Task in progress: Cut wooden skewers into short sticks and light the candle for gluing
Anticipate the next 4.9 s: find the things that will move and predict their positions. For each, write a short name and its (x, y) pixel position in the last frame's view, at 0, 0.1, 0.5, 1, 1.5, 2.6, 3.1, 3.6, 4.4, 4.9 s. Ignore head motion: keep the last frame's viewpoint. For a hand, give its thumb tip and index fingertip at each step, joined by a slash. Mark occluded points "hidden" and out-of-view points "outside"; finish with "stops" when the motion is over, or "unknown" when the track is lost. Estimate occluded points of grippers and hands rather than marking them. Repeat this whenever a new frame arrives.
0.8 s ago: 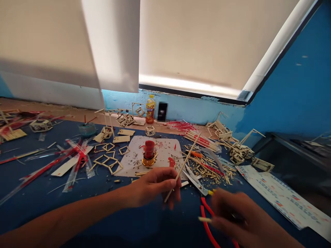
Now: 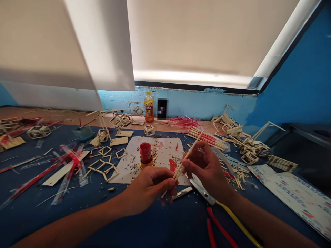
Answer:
red and yellow scissors: (213, 203) (213, 203) (213, 203) (213, 203) (213, 203) (213, 203) (213, 203) (223, 204) (216, 199) (212, 200)
long wooden skewer: (182, 165) (185, 164) (181, 165) (183, 161) (186, 155) (178, 148) (175, 145) (170, 142) (171, 163) (187, 183)
short wooden stick: (177, 170) (180, 171) (179, 171) (173, 184) (174, 183) (171, 174) (167, 174) (162, 175) (150, 208) (163, 218)
left hand: (179, 179)/(177, 189) (179, 182)/(177, 191) (180, 180)/(182, 185) (180, 182)/(182, 187) (181, 187)/(185, 188) (176, 180)/(179, 181) (170, 180)/(176, 180) (167, 178)/(173, 178) (148, 217)/(159, 239) (160, 229)/outside
right hand: (182, 162)/(193, 155) (183, 163)/(192, 151) (183, 167)/(187, 151) (179, 171)/(185, 154) (177, 174)/(185, 159) (203, 190)/(203, 166) (227, 224)/(222, 188) (237, 228)/(231, 195) outside/(208, 168) outside/(199, 163)

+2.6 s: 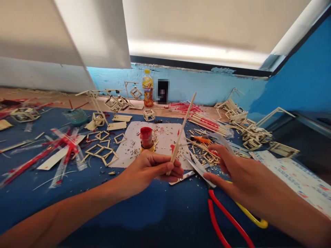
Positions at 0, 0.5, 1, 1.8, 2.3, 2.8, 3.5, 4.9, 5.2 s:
red and yellow scissors: (212, 185) (212, 185) (224, 187) (225, 184) (222, 186) (218, 187) (217, 189) hidden (218, 171)
long wooden skewer: (182, 132) (179, 128) (174, 124) (177, 148) (196, 170) (196, 170) (203, 158) (226, 56) (197, 119)
short wooden stick: (173, 159) (169, 160) (164, 161) (153, 197) (167, 207) (168, 207) (178, 196) hidden hidden
left hand: (179, 165)/(183, 166) (174, 165)/(179, 165) (171, 164)/(177, 164) (152, 210)/(165, 229) (165, 221)/(176, 243) (168, 219)/(180, 238) (176, 216)/(173, 226) (175, 135)/(167, 161) (162, 145)/(160, 155)
right hand: (205, 174)/(206, 150) (224, 202)/(222, 171) (234, 206)/(230, 178) outside/(212, 153) outside/(204, 148) outside/(199, 151) (215, 193)/(199, 157) unknown

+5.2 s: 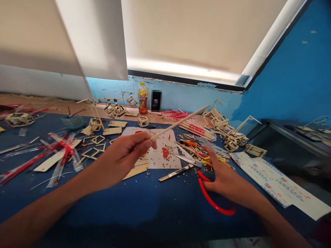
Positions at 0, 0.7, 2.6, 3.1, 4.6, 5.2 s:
red and yellow scissors: (200, 167) (193, 169) stops
long wooden skewer: (178, 123) (194, 162) (179, 160) (179, 158) (173, 152) (169, 156)
short wooden stick: hidden hidden hidden hidden (167, 156) (163, 163)
left hand: (153, 142)/(152, 151) (160, 168)/(162, 167) (134, 169)/(133, 173) (144, 163)/(143, 166) (171, 154)/(171, 157) (171, 158)/(171, 167)

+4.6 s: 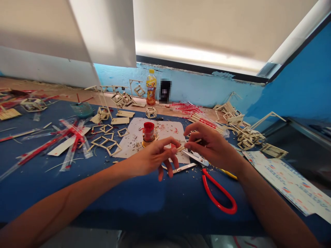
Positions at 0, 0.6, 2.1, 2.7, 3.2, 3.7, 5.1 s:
red and yellow scissors: (206, 167) (206, 167) (206, 167) (206, 167) (206, 165) hidden (211, 180)
long wooden skewer: (185, 147) (180, 150) (184, 153) (185, 152) (182, 139) (187, 133) (200, 156)
short wooden stick: (177, 150) (174, 157) (179, 161) (179, 159) (177, 145) (177, 137) (197, 161)
left hand: (183, 149)/(181, 152) (183, 153)/(182, 163) (185, 160)/(190, 173) (185, 160)/(187, 173) (179, 150)/(182, 160) (163, 149)/(173, 147) (169, 164)/(182, 162)
right hand: (185, 144)/(186, 139) (181, 144)/(183, 140) (183, 147)/(183, 140) (193, 143)/(189, 131) (209, 178)/(210, 150) unknown

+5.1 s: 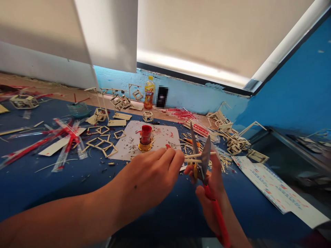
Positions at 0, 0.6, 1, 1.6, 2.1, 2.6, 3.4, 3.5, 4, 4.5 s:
red and yellow scissors: (204, 179) (212, 186) (210, 185) (208, 184) (212, 186) (217, 167) (212, 168) (211, 170) (205, 171) (205, 171)
long wooden skewer: (194, 156) (198, 163) (201, 159) (198, 160) (206, 163) (212, 189) hidden hidden hidden hidden
short wooden stick: (192, 161) (204, 174) (206, 166) (203, 172) (207, 175) (217, 201) (157, 168) (157, 168) (157, 168) hidden
bunch of short wooden sticks: (136, 160) (136, 160) (136, 160) (136, 160) (136, 160) (136, 160) (136, 160) (136, 160) (143, 163) (145, 164)
left hand: (168, 163)/(179, 162) (185, 166)/(189, 164) (183, 165)/(189, 164) (181, 164)/(189, 160) (186, 171)/(192, 176) (194, 183)/(194, 186) (137, 164)/(147, 163) (137, 166)/(148, 165) (131, 171)/(146, 167) (137, 175)/(151, 169)
right hand: (189, 181)/(194, 150) (200, 187)/(210, 150) unknown

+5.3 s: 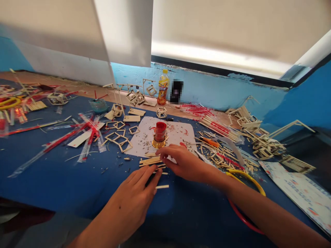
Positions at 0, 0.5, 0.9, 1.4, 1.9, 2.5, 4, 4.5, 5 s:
bunch of short wooden sticks: (154, 165) (158, 163) (160, 161) (160, 158) (156, 157) (161, 159) (135, 146) (134, 145) (152, 152)
left hand: (150, 187)/(164, 171) (160, 191)/(164, 167) (162, 179)/(161, 158) (161, 180)/(160, 154) (160, 179)/(158, 151) (158, 166)/(162, 155) (139, 148)/(136, 149) (141, 145)/(144, 152) (155, 154)/(159, 162)
right hand: (163, 159)/(156, 157) (169, 151)/(163, 151) (179, 156)/(174, 156) (176, 160)/(165, 157) (164, 159)/(156, 157) (181, 151)/(174, 150) (167, 162)/(168, 157) (166, 157)/(169, 158) (167, 145)/(162, 140)

